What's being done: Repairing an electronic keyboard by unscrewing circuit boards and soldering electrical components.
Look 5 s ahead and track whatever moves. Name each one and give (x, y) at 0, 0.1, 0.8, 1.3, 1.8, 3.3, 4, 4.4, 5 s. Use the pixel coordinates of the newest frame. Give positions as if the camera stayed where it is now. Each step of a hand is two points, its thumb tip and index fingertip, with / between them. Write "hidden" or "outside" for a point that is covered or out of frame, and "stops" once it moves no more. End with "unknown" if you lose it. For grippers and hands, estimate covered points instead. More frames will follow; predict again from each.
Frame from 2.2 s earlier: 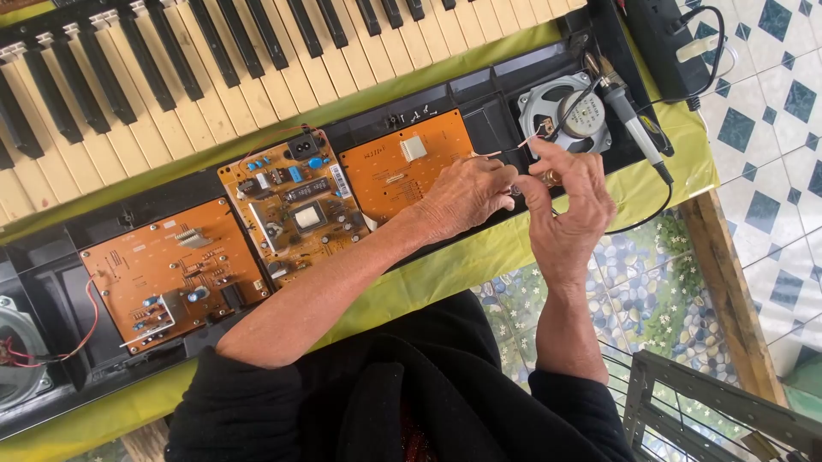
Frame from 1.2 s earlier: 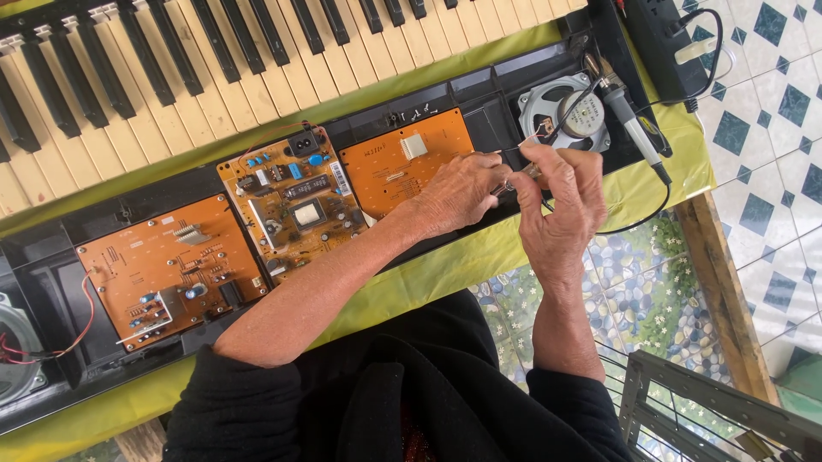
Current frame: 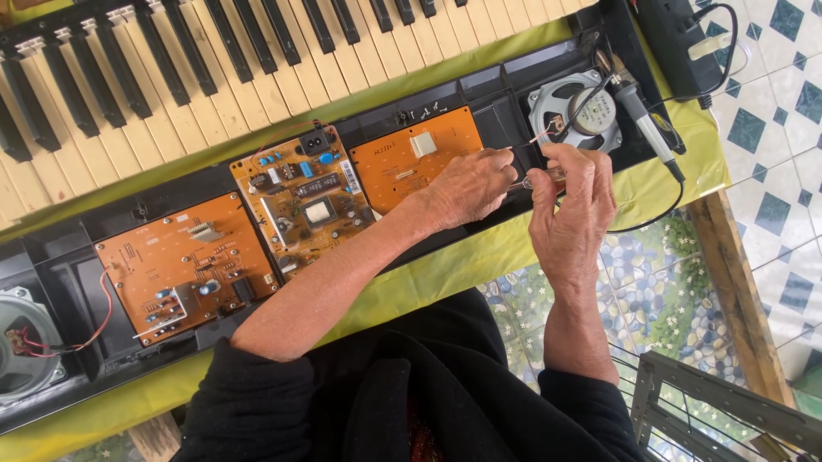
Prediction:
screwdriver with clear handle and brass cap: (539, 180) (538, 181) (553, 192) (556, 194) (548, 194) (546, 197) (550, 197) (518, 162) (410, 143)
left hand: (502, 195)/(500, 184) (499, 196)/(498, 184) (496, 190)/(499, 193) (496, 191)/(509, 187) (494, 192)/(501, 189) (497, 190)/(501, 189) (499, 193)/(512, 182) (505, 183)/(507, 188) (423, 172)/(430, 174)
right hand: (533, 164)/(547, 146) (537, 165)/(550, 148) (561, 176)/(574, 159) (564, 179)/(579, 165) (556, 181)/(575, 169) (552, 190)/(565, 183) (558, 187)/(577, 179) (537, 176)/(547, 173) (501, 181)/(511, 189)

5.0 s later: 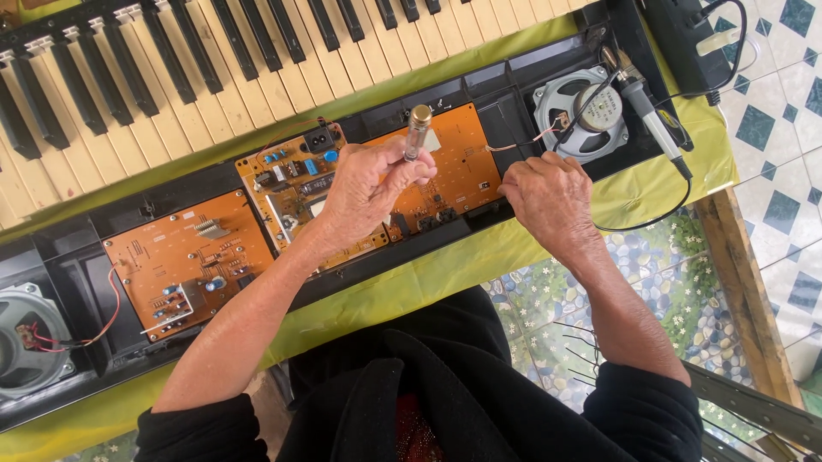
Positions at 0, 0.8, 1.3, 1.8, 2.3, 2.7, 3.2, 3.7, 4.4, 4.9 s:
screwdriver with clear handle and brass cap: (415, 139) (377, 128) (487, 186) (499, 198) (498, 199) (492, 203) (496, 208) (474, 197) stops
left hand: (427, 168)/(435, 170) (396, 147)/(401, 141) (475, 197)/(471, 200) (477, 208)/(465, 210) (472, 207)/(461, 211) (479, 212)/(463, 212) (476, 212)/(458, 216) (483, 203)/(469, 209) stops
right hand: (506, 178)/(515, 186) (460, 101)/(447, 93) (454, 194)/(454, 174) (474, 202)/(475, 191) (473, 205)/(474, 193) (471, 203)/(489, 187) (493, 207)/(471, 190) (517, 159)/(505, 188) (530, 144)/(500, 176) (516, 156)/(488, 184)

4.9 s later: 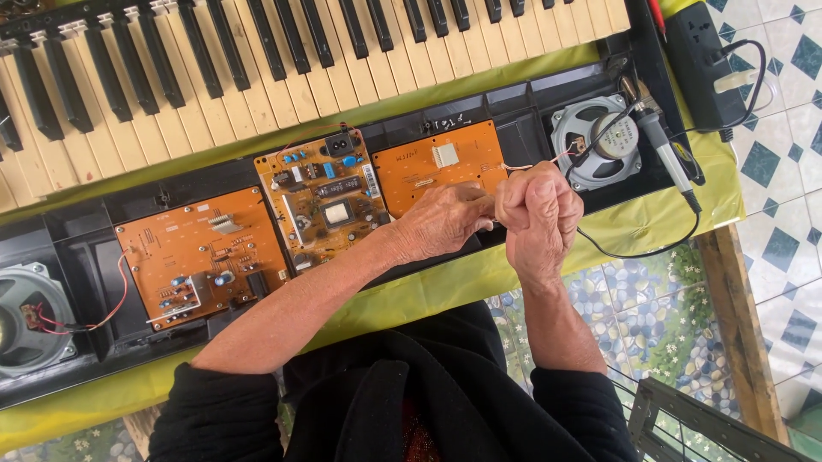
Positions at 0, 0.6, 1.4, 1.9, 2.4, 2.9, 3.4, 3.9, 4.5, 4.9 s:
screwdriver with clear handle and brass cap: (498, 209) (502, 215) hidden hidden hidden (500, 198) (489, 183) (478, 168) (483, 159) (493, 163)
left hand: (494, 222)/(487, 223) (495, 223)/(486, 225) (501, 225)/(481, 221) (497, 226)/(476, 224) (493, 223)/(478, 220) (499, 220)/(484, 221) (494, 214)/(478, 215) (491, 196)/(479, 195) (494, 196)/(485, 176) (495, 200)/(484, 183)
right hand: (540, 176)/(509, 201) (546, 180)/(511, 203) (524, 172)/(492, 200) (508, 170)/(477, 205) (501, 184)/(468, 191) (481, 199)/(485, 165) (482, 197)/(475, 166) (516, 196)/(520, 184) (478, 214)/(504, 206) (481, 213)/(509, 215)

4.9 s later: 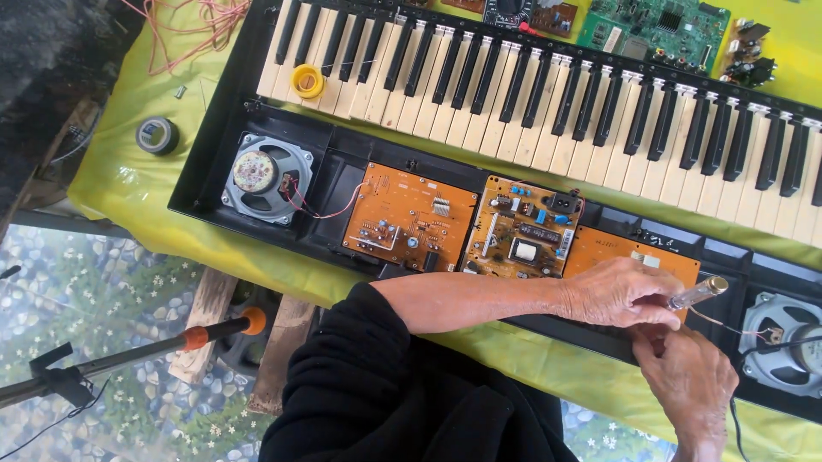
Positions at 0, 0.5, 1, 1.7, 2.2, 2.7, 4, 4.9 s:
screwdriver with clear handle and brass cap: (694, 295) (700, 293) (660, 256) (716, 320) (686, 338) (656, 334) (632, 336) (631, 333)
left hand: (674, 326)/(671, 306) (681, 320)/(675, 306) (668, 277)/(667, 274) (676, 337)/(668, 320) (642, 343)/(629, 329) (598, 327)/(594, 313) (549, 331)/(554, 319) (556, 331)/(559, 319)
right hand: (633, 327)/(654, 348) (641, 340)/(660, 343) (718, 260)/(720, 266) (674, 311)/(692, 301) (666, 326)/(680, 324) (642, 329)/(653, 323) (627, 336)/(634, 330) (625, 336)/(631, 328)

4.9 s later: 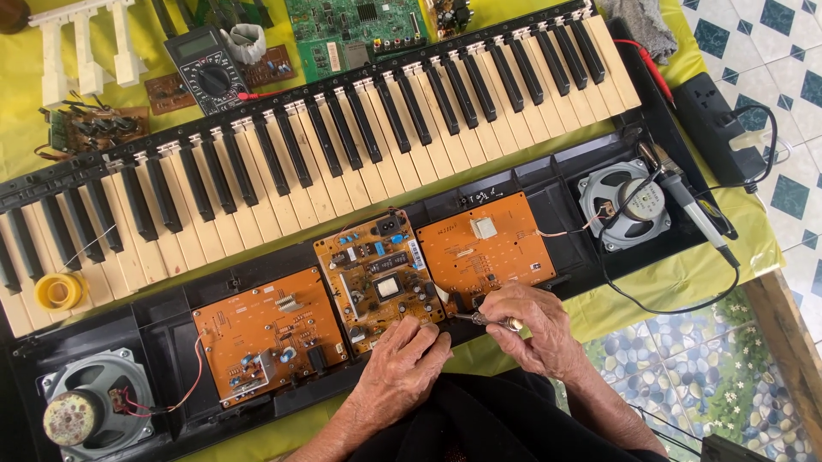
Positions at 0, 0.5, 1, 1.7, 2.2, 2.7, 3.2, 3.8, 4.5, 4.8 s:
screwdriver with clear handle and brass cap: (492, 321) (477, 323) (470, 328) (459, 334) (466, 328) hidden hidden hidden hidden hidden
left hand: (450, 347)/(444, 338) (473, 328)/(472, 309) (445, 315)/(447, 329) (442, 316)/(440, 325) (456, 307)/(441, 320) (468, 316)/(445, 317) (465, 317)/(439, 315) (461, 313)/(439, 311) (466, 314)/(437, 315) (459, 312)/(437, 315)
right hand: (489, 328)/(490, 316) (459, 323)/(472, 315) (461, 376)/(445, 363) (446, 347)/(458, 323) (451, 338)/(451, 311) (453, 320)/(446, 301) (444, 316)/(428, 289) (445, 323)/(430, 305) (451, 320)/(441, 310) (448, 314)/(443, 300)

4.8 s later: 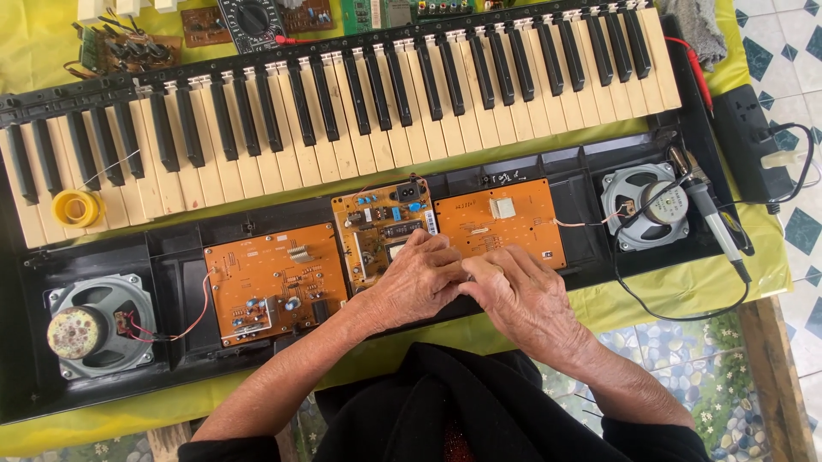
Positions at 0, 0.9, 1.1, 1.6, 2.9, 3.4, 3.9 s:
screwdriver with clear handle and brass cap: hidden (488, 287) (493, 285) (497, 283) (499, 279) (499, 273) (494, 271)
left hand: (473, 285)/(451, 285) (455, 280)/(452, 286) (453, 279)/(446, 286) (459, 279)/(449, 283) (436, 285)/(437, 291) stops
right hand: (465, 283)/(463, 267) (487, 290)/(483, 274) (487, 291)/(487, 276) (488, 288)/(496, 271) (490, 281)/(495, 264) (489, 276)/(494, 258) (483, 276)/(486, 257)

